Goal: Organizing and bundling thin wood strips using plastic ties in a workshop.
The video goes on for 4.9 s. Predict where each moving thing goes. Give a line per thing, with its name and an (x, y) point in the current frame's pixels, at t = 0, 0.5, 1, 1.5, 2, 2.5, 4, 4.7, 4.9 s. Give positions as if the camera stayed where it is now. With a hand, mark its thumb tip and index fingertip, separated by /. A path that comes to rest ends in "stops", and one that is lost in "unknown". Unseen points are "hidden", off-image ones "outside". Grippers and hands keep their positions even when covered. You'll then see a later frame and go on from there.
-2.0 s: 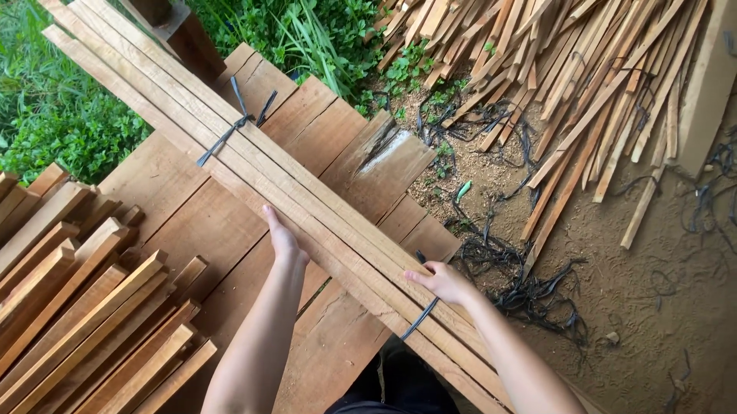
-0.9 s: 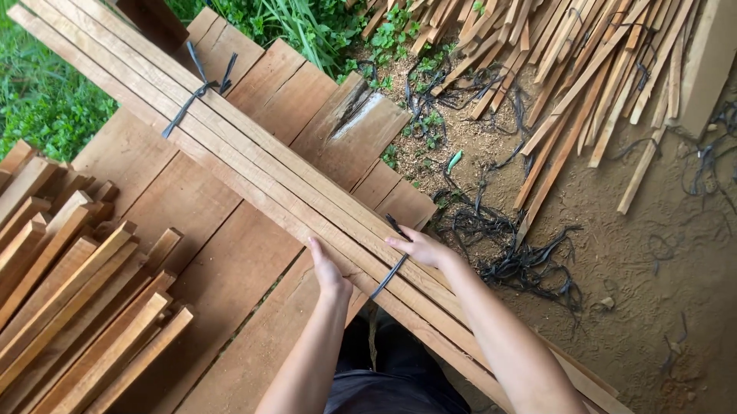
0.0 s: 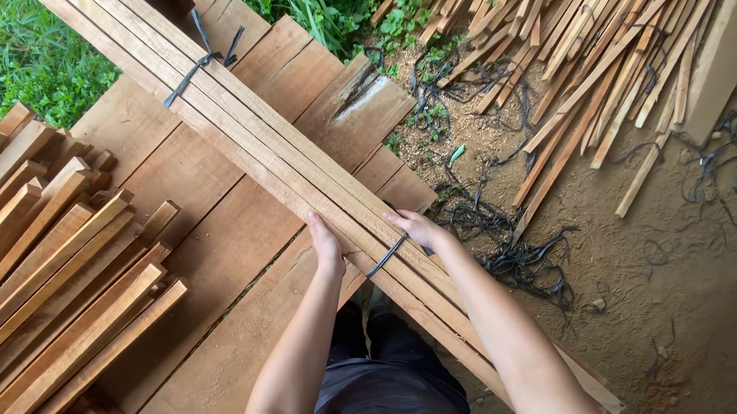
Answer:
tied bundle of wood strips: (319, 190) (320, 190) (302, 192) (306, 190) (297, 175) stops
left hand: (311, 210)/(314, 213) (286, 196)/(281, 206) (253, 175)/(255, 178) (270, 173)/(251, 177) (279, 173)/(240, 154) (253, 253)/(213, 230) outside outside outside
right hand: (386, 215)/(392, 214) (368, 204)/(376, 185) (298, 165)/(318, 152) (301, 168)/(312, 146) (298, 200)/(304, 158) (266, 278)/(273, 231) outside outside outside

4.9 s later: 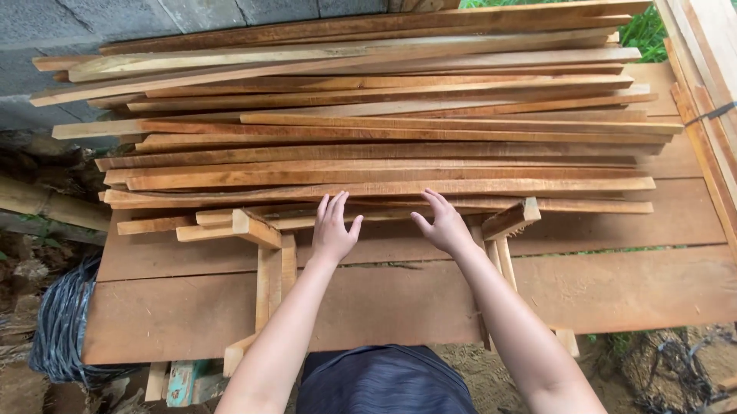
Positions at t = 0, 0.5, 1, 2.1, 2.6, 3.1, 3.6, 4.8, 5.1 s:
thin orange wood strip: (382, 176) (386, 185) (382, 193) (384, 253) (383, 311) stops
left hand: (362, 220)/(348, 194) (341, 213)/(338, 178) (330, 209)/(329, 188) (339, 268)/(331, 253) (334, 325)/(324, 309) (342, 317)/(326, 312) (343, 319)/(325, 315) (341, 323)/(331, 309) (340, 323)/(335, 310)
right hand: (415, 218)/(422, 195) (426, 216)/(429, 175) (424, 202)/(423, 182) (399, 257)/(409, 246) (402, 316)/(406, 304) (404, 314)/(427, 315) (405, 317)/(428, 318) (406, 314)/(413, 300) (402, 319)/(411, 304)

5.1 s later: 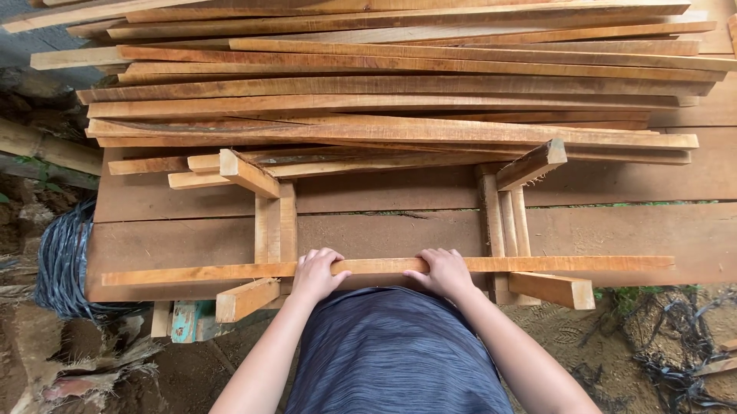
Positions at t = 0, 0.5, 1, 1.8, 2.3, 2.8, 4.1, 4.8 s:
shorter yellow-brown wood strip: (478, 54) (478, 54) (478, 54) (478, 54) (478, 54) (486, 65) (399, 94) (392, 201)
reddish wood strip with a knot: (409, 66) (409, 66) (409, 66) (409, 66) (409, 66) (419, 77) (392, 92) (367, 101)
left hand: (346, 276)/(341, 263) (349, 275)/(342, 259) (353, 277)/(349, 262) (341, 146)/(330, 120) (348, 78)/(338, 46) (349, 83)/(341, 58) (370, 117)/(376, 78) (350, 212)/(347, 197)
right hand: (410, 274)/(420, 260) (405, 276)/(419, 266) (404, 273)/(412, 259) (429, 148)/(440, 121) (442, 86)/(465, 44) (459, 86)/(471, 63) (406, 115)/(407, 90) (416, 211)/(426, 198)

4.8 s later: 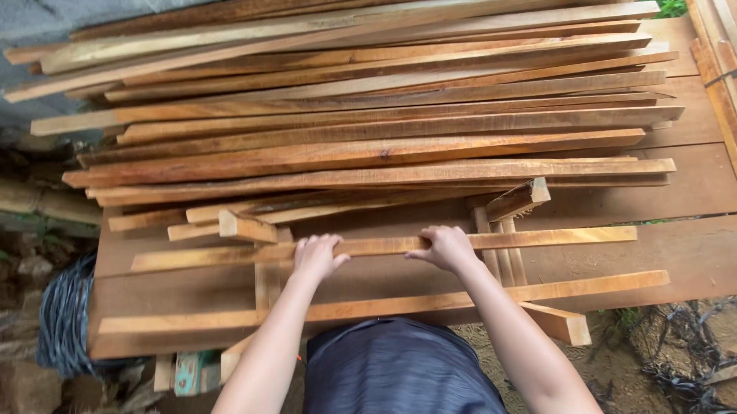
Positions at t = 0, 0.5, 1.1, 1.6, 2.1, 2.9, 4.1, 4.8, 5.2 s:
thin orange wood strip: (386, 306) (386, 306) (386, 306) (386, 306) (386, 306) (378, 272) (371, 249) (371, 286) (372, 276)
shorter yellow-brown wood strip: (386, 245) (384, 245) (387, 279) (387, 280) (388, 291) (388, 285) (390, 302) stops
left hand: (345, 258)/(342, 243) (349, 263)/(342, 240) (355, 304)/(344, 275) (358, 309)/(345, 280) (355, 326)/(350, 282) (334, 282)/(345, 265) (352, 315)/(344, 300) (358, 311)/(340, 279) (359, 311)/(341, 278)
right hand: (410, 255)/(420, 240) (413, 247)/(416, 236) (414, 282)/(421, 269) (400, 289)/(411, 276) (402, 300)/(406, 281) (425, 280)/(412, 265) (398, 283)/(403, 275) (378, 288)/(386, 281) (382, 284)/(387, 269)

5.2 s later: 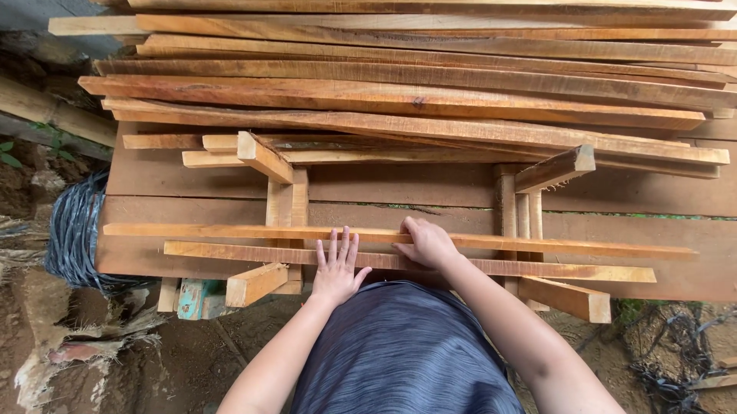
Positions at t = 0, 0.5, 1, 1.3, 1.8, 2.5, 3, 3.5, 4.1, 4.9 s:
thin orange wood strip: (389, 237) (390, 238) (391, 234) (390, 248) (398, 221) (403, 177) stops
shorter yellow-brown wood strip: (405, 262) (404, 258) (404, 262) (403, 263) (410, 245) stops
brown wood strip with dark streak: (428, 43) (428, 43) (428, 43) (428, 43) (428, 43) (428, 43) (428, 43) (422, 55) (434, 102) (434, 102)
left hand: (370, 270)/(356, 235) (368, 266)/(357, 235) (368, 270)/(355, 231) (366, 271)/(355, 235) (371, 264)/(355, 221) (392, 132)/(391, 130) (378, 58)/(359, 34) (368, 59)/(356, 45) (368, 13)/outside (366, 4)/outside
right hand: (398, 246)/(405, 232) (395, 244)/(403, 235) (396, 243)/(406, 233) (396, 253)/(404, 242) (395, 234)/(406, 217) (419, 118)/(422, 114) (456, 57)/(473, 34) (469, 72)/(481, 57) (471, 25)/outside (472, 15)/outside

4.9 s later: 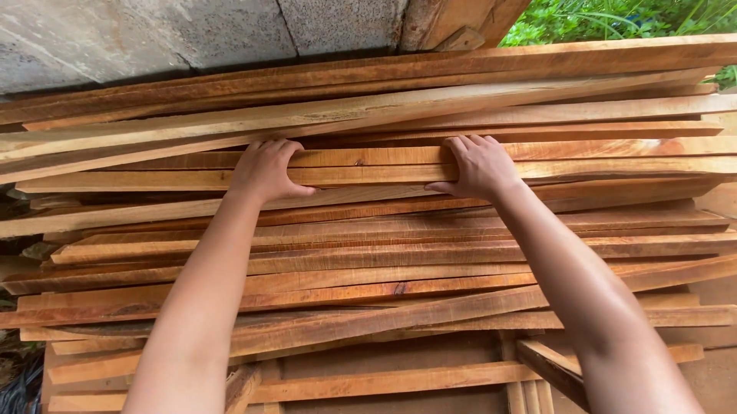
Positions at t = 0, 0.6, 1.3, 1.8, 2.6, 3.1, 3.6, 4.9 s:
long orange wood strip with pale patch: (391, 156) (392, 275) outside outside outside outside outside outside
long pale yellow wood strip: (386, 176) (387, 292) (371, 329) stops
left hand: (314, 191)/(298, 151) (324, 328)/(305, 270) outside outside outside/(331, 413) outside/(334, 407) outside/(335, 411) outside
right hand: (433, 187)/(449, 144) (463, 310)/(469, 249) outside outside outside outside/(393, 413) outside/(398, 412) outside

